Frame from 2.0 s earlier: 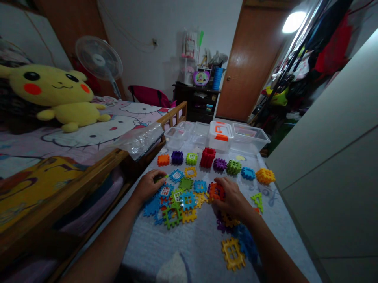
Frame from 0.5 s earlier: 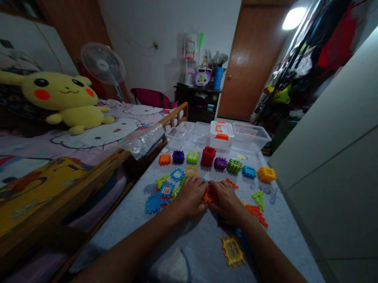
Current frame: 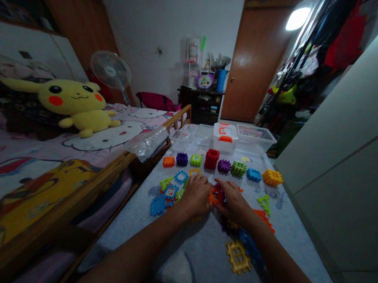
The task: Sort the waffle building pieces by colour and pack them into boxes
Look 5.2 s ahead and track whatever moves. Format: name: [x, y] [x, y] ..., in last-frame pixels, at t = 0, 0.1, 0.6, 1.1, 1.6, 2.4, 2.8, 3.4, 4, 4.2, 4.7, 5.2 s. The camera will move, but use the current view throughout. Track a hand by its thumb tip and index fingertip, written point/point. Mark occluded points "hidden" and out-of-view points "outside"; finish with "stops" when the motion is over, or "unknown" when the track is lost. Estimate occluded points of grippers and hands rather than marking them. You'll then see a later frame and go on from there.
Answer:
orange square waffle piece: [216, 196] [215, 194] [168, 160] stops
small blue square waffle piece: [204, 187] [204, 187] [204, 187] [204, 187] [204, 187] [204, 187] [206, 192] [212, 198] stops
blue square waffle window piece: [192, 201] [192, 201] [192, 201] [192, 201] [192, 201] [192, 201] [192, 201] [192, 201] [193, 203] [194, 203] [212, 196] [211, 196]
left hand: [212, 204]/[211, 193] [210, 202]/[210, 192] [167, 166]/[166, 159] [165, 165]/[168, 160] [167, 167]/[168, 159] [192, 215]/[198, 194] [172, 178]/[172, 173] [172, 178]/[172, 176] stops
right hand: [217, 202]/[213, 180] [215, 202]/[214, 179] [217, 197]/[217, 176] [217, 197]/[217, 177] [218, 197]/[217, 177] [213, 198]/[207, 191] [209, 199]/[206, 197] [221, 194]/[216, 191] [198, 211]/[190, 196] [203, 209]/[195, 192] [217, 205]/[212, 192] [215, 204]/[210, 191]

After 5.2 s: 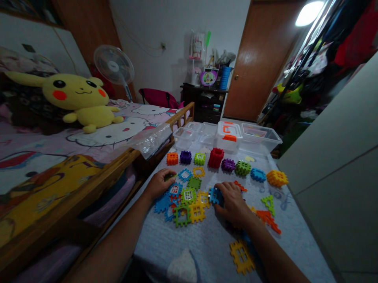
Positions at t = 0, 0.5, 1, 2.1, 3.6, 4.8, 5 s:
small blue square waffle piece: [214, 197] [238, 186] [236, 190] [257, 173] [260, 173] stops
blue square waffle window piece: [215, 195] [238, 184] [236, 188] [257, 170] [260, 171] stops
yellow square waffle window piece: hidden [238, 218] [238, 218] [238, 218] [238, 217] [234, 211] [234, 210]
right hand: [219, 204]/[214, 190] [239, 192]/[236, 179] [236, 194]/[234, 182] [260, 177]/[257, 168] [243, 226]/[240, 210] [235, 221]/[231, 206] [237, 220]/[232, 206]

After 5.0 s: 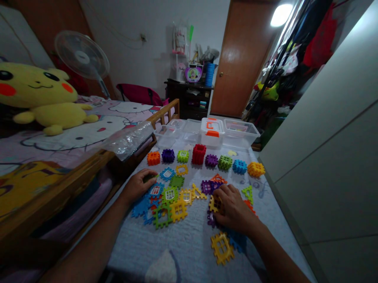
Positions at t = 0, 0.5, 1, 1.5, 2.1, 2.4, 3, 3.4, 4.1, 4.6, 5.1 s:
yellow square waffle window piece: [216, 204] [236, 185] [226, 193] [225, 193] [241, 182] [261, 165] [256, 166] stops
yellow square waffle window piece: [225, 196] [225, 196] [225, 195] [224, 194] [241, 184] [260, 167] [256, 168] stops
purple triangle waffle piece: [215, 188] [215, 188] [215, 188] [215, 188] [215, 188] [215, 188] [215, 188] [215, 188] [215, 188] [214, 189] [227, 187]
orange triangle waffle piece: [246, 207] [246, 207] [246, 207] [246, 207] [246, 207] [246, 207] [246, 207] [246, 207] [235, 192] hidden hidden
right hand: [218, 213]/[214, 200] [232, 191]/[232, 178] [224, 201]/[221, 186] [225, 199]/[222, 182] [240, 188]/[238, 171] [261, 170]/[262, 154] [259, 170]/[261, 154] [248, 201]/[241, 185] [236, 192]/[230, 185] [224, 198]/[212, 184] [229, 189]/[223, 176]

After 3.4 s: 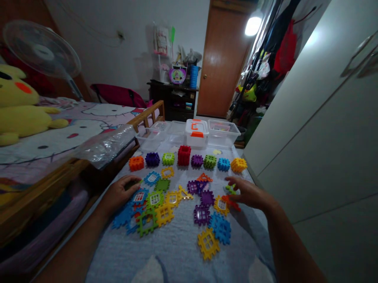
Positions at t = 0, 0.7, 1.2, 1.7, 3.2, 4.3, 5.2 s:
purple square waffle window piece: [193, 187] [193, 187] [193, 187] [193, 187] [193, 187] [190, 188] [206, 193]
purple triangle waffle piece: [201, 186] [201, 186] [200, 188] [212, 184] hidden [217, 186] [217, 186]
orange triangle waffle piece: [230, 202] [219, 189] hidden hidden hidden [223, 195] [223, 195]
right hand: [231, 196]/[225, 182] [220, 189]/[215, 183] [210, 196]/[198, 184] [214, 187]/[208, 174] [211, 194]/[207, 193] [193, 190]/[190, 189] [209, 195]/[208, 190]

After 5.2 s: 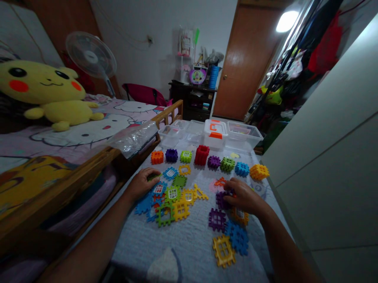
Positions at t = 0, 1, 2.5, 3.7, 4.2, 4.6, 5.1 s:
purple square waffle window piece: [223, 197] [222, 196] [212, 159] stops
solid purple square waffle piece: [223, 202] [221, 200] [211, 162] [215, 160] stops
dark purple waffle window piece: [217, 220] [217, 220] [217, 220] [216, 219] [216, 200] [214, 204] [214, 204]
left hand: [160, 179]/[160, 176] [161, 178]/[160, 175] [159, 178]/[160, 176] [159, 178]/[160, 176] [158, 177]/[159, 174] [159, 178]/[161, 175] [167, 177]/[168, 172]
right hand: [226, 198]/[224, 194] [224, 207]/[222, 194] [214, 166]/[213, 160] [220, 221]/[218, 214] [217, 199]/[218, 201] [210, 205]/[215, 208] [212, 202]/[213, 206]

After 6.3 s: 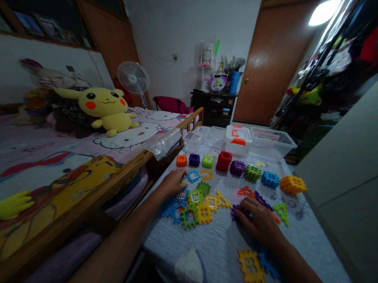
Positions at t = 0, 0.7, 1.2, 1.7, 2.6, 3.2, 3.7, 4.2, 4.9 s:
yellow waffle piece with round hole: [206, 175] [210, 177] [218, 183] [217, 186] [217, 186] [217, 186] [218, 186] [219, 187] [225, 186]
yellow triangle waffle piece: [222, 200] [222, 200] [222, 200] [222, 200] [229, 205] [234, 202] [235, 203] stops
left hand: [186, 185]/[188, 177] [207, 182]/[208, 178] [214, 186]/[217, 182] [213, 205]/[216, 198] [218, 219]/[220, 204] [228, 202]/[228, 203] [220, 195]/[223, 192] [216, 192]/[220, 186] [221, 185]/[224, 187]
right hand: [237, 210]/[239, 216] [238, 210]/[240, 216] [237, 210]/[239, 216] [232, 214]/[225, 208] [237, 211]/[235, 210] [244, 206]/[239, 199] [237, 209]/[230, 201] [236, 209]/[230, 204] [238, 207]/[233, 203]

